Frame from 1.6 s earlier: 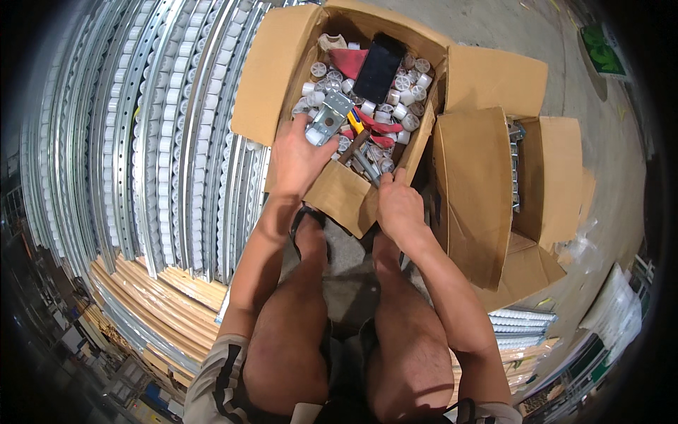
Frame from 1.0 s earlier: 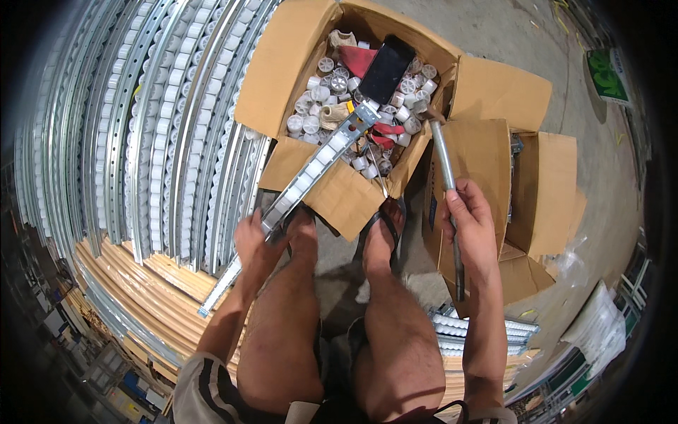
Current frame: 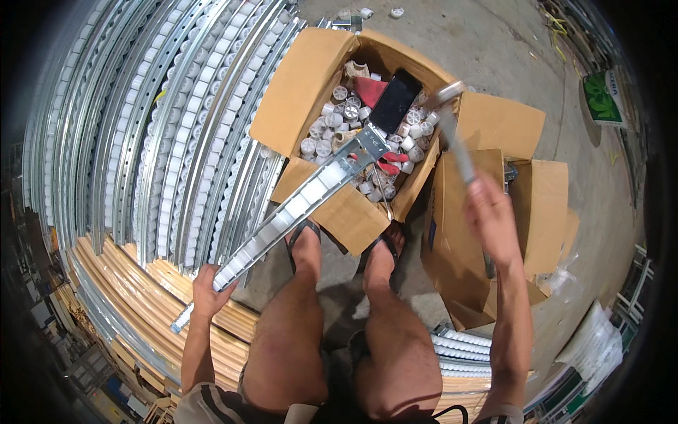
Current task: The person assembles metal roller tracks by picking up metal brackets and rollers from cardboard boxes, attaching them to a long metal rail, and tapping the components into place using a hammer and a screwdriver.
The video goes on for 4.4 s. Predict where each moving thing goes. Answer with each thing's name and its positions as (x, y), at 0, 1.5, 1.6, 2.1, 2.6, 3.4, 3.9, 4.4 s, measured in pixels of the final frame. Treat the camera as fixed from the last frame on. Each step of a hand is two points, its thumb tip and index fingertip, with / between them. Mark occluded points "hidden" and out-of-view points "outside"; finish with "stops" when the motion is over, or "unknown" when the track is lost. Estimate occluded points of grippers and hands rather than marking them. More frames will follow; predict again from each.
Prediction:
metal roller track with end brackets: (278, 225) (251, 214) (247, 216) (226, 276) (486, 378) (522, 365) (472, 344) (484, 348)
hammer with metal handle: (469, 178) (386, 210) (389, 206) stops
left hand: (234, 283)/(221, 270) (209, 275)/(191, 252) (204, 275)/(188, 252) (238, 286)/(221, 263) (473, 379)/(503, 382) (245, 135)/(250, 44) (148, 224)/(146, 204) (214, 239)/(193, 217)
right hand: (462, 192)/(452, 180) (385, 230)/(394, 223) (391, 235)/(401, 223) (478, 344)/(492, 331) (497, 407)/(536, 411) (482, 353)/(478, 352) (463, 332)/(454, 333) (470, 328)/(471, 334)

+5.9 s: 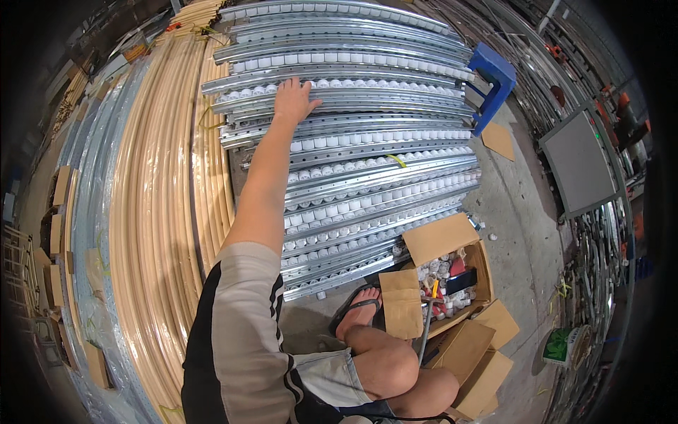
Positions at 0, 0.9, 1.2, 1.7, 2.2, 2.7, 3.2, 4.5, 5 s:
metal roller track with white rollers: (341, 61) (350, 66) (363, 66) (373, 83) (390, 232) (434, 315) (430, 318) (424, 314) (425, 314)
left hand: (320, 101)/(304, 88) (308, 75)/(292, 56) (303, 79)/(295, 56) (307, 101)/(292, 81) (276, 277)/(271, 263) (273, 285)/(270, 272) (266, 287)/(264, 274) (262, 285)/(260, 271) (262, 285)/(259, 269)
right hand: (423, 392)/(426, 397) (423, 392)/(425, 395) (413, 404)/(415, 407) outside (508, 345)/(500, 333) (536, 338)/(517, 333) (539, 352)/(516, 335) (531, 350)/(516, 334) (533, 349)/(516, 337)

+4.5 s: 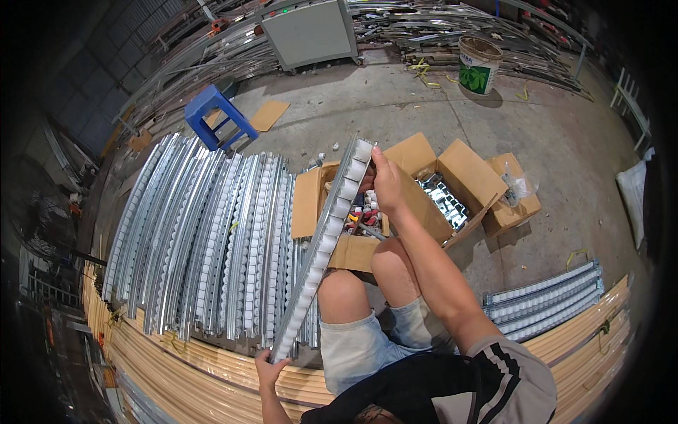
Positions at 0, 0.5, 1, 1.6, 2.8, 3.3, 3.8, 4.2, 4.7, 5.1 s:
metal roller track with white rollers: (323, 249) (323, 248) (324, 248) (326, 266) (335, 279) (337, 282) (338, 281) (339, 281) (338, 281) (335, 275)
left hand: (288, 359)/(279, 356) (288, 359)/(277, 356) (289, 359)/(279, 357) (291, 363)/(282, 358) (340, 257)/(334, 248) (353, 239)/(348, 228) (353, 239)/(349, 228) (353, 239)/(349, 228) (353, 239)/(348, 229) (348, 251)/(342, 247)
right hand: (377, 147)/(356, 166) (371, 147)/(358, 166) (366, 155)/(361, 165) (371, 176)/(361, 189) (352, 236)/(363, 243) (355, 233)/(362, 242) (355, 232)/(362, 241) (357, 231)/(363, 241) (356, 233)/(361, 241) (363, 233)/(367, 239)

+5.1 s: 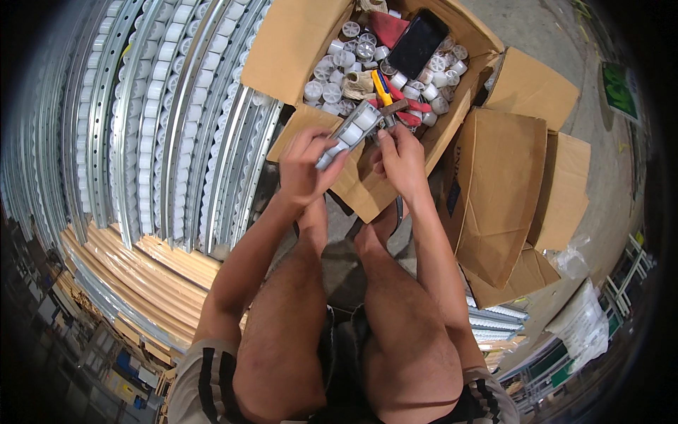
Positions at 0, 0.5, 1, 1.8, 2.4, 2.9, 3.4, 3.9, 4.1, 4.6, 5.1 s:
metal roller track with white rollers: (295, 196) (285, 210) (253, 235) (68, 247) (303, 208) (291, 213) (290, 205) (291, 202) (286, 201) stops
left hand: (338, 153)/(331, 143) (242, 258)/(281, 262) (229, 247)/(241, 233) (122, 303)/(98, 272) (275, 250)/(260, 225) (272, 246)/(263, 222) (275, 238)/(264, 217) (279, 230)/(267, 211) (280, 228)/(268, 210) stops
right hand: (381, 133)/(381, 142) (412, 161)/(406, 169) (503, 192)/(488, 196) (551, 247)/(523, 245) (423, 137)/(388, 117) (358, 148)/(362, 127) (382, 128)/(384, 115) (393, 131)/(396, 128) (405, 129)/(413, 126) (374, 126)/(383, 118) (374, 125)/(383, 115)

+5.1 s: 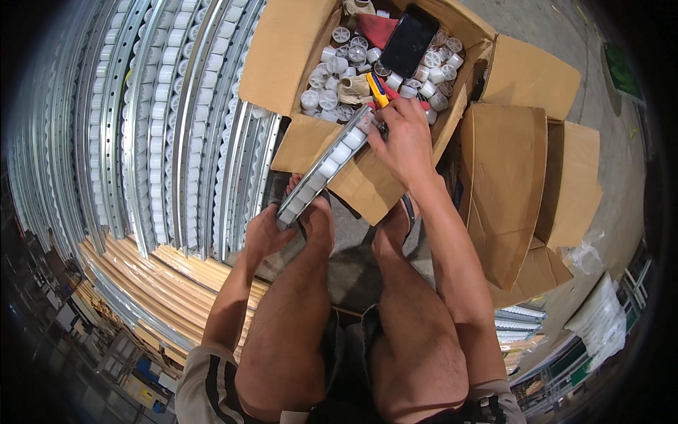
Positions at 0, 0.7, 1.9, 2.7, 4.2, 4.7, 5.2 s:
hammer with metal handle: (408, 204) (408, 204) (408, 204) (418, 177) (411, 178) stops
yellow and blue screwdriver: (378, 91) (378, 91) (378, 91) (378, 91) (445, 174) (384, 147) (404, 167)
left hand: (291, 230)/(278, 215) (291, 229)/(278, 213) (291, 230)/(277, 215) (282, 243)/(268, 227) (335, 173)/(309, 159) (347, 182)/(322, 167) (352, 176)/(322, 163)
right hand: (373, 129)/(381, 118) (370, 127)/(375, 117) (392, 127)/(398, 122) (396, 130)/(405, 129) (460, 160)/(440, 156) (375, 126)/(383, 145) (451, 138)/(417, 149)

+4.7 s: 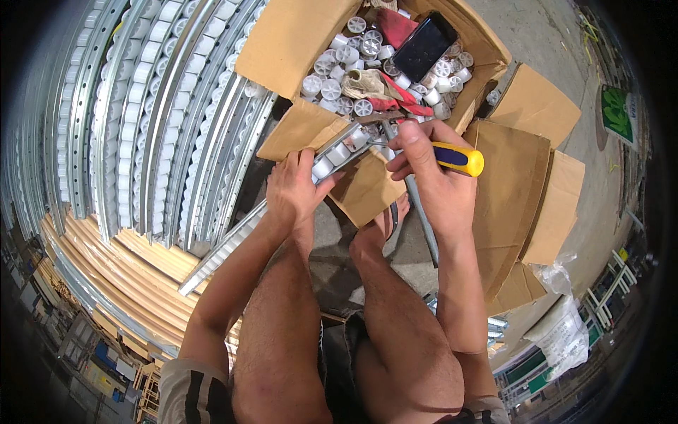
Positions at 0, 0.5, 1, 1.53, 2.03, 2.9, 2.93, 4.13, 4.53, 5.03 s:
yellow and blue screwdriver: (436, 155) (433, 176) (458, 193) (473, 167) (453, 162) (451, 145) (444, 140) (390, 163) (412, 179) (443, 158)
right hand: (401, 126)/(399, 147) (465, 151)/(423, 156) (497, 190)/(456, 181) (485, 132)/(441, 150) (487, 131)/(442, 147) (461, 106)/(438, 130) (455, 101)/(434, 127) (347, 156)/(368, 141) (366, 170)/(389, 164) (402, 140)/(421, 131)

